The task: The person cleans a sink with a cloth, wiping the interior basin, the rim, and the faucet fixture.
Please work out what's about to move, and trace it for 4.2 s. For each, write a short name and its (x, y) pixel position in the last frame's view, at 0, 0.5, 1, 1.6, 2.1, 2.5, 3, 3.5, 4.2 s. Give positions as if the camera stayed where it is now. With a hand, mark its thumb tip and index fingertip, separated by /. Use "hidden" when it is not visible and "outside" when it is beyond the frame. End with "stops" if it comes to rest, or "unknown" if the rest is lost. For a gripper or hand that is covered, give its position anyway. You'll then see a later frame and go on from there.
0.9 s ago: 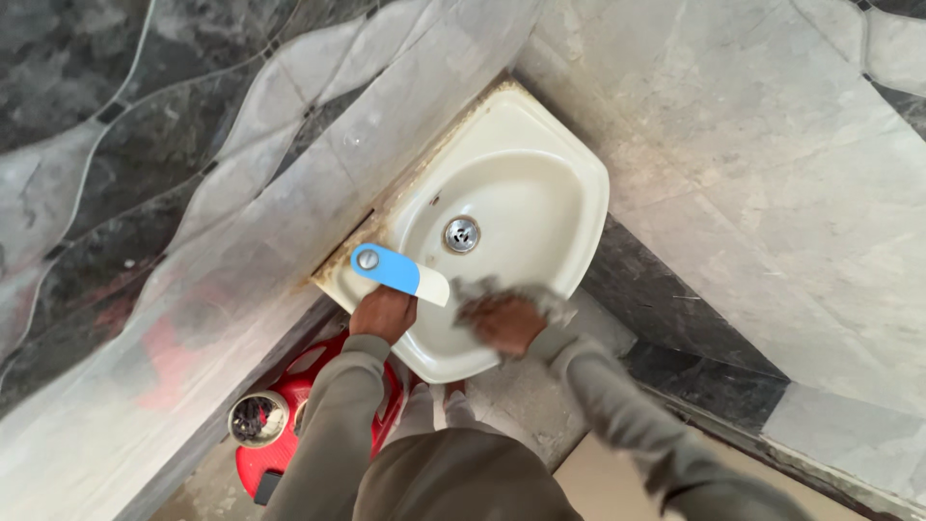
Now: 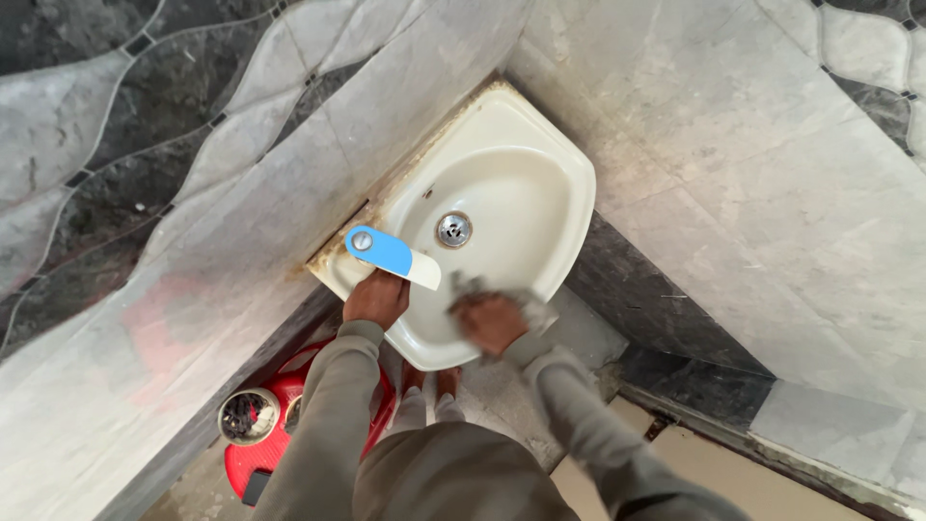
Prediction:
grey cleaning cloth: (502, 302) (507, 287) (571, 190) (506, 301) (424, 328) (356, 270) (405, 318) (397, 328) (353, 259)
left hand: (405, 280)/(398, 272) (403, 280)/(396, 271) (407, 279)/(397, 278) (406, 284)/(399, 278) (356, 333)/(349, 315) (346, 332)/(331, 312) (368, 327)/(356, 312) (343, 323)/(351, 310) (335, 292)/(330, 268)
right hand: (463, 321)/(462, 315) (496, 302)/(481, 278) (577, 188)/(583, 158) (483, 317)/(496, 293) (387, 356)/(373, 315) (331, 286)/(322, 244) (399, 350)/(394, 309) (385, 384)/(374, 336) (360, 296)/(331, 265)

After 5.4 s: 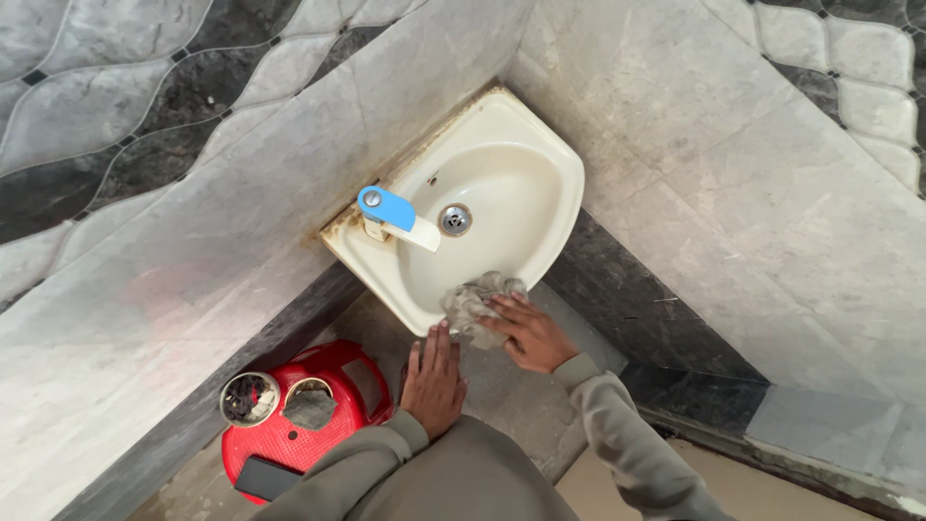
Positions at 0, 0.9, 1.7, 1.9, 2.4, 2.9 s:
grey cleaning cloth: (479, 307) (538, 240) (550, 154) (557, 162) (525, 268) (522, 277)
left hand: (464, 380)/(452, 340) (460, 304)/(450, 286) (461, 295)/(453, 289) (458, 293)/(450, 291) (457, 303)/(445, 296) (461, 302)/(445, 289)
right hand: (511, 336)/(479, 317) (522, 243)/(552, 222) (554, 145)/(565, 136) (567, 151)/(570, 160) (526, 265)/(543, 265) (515, 278)/(551, 261)

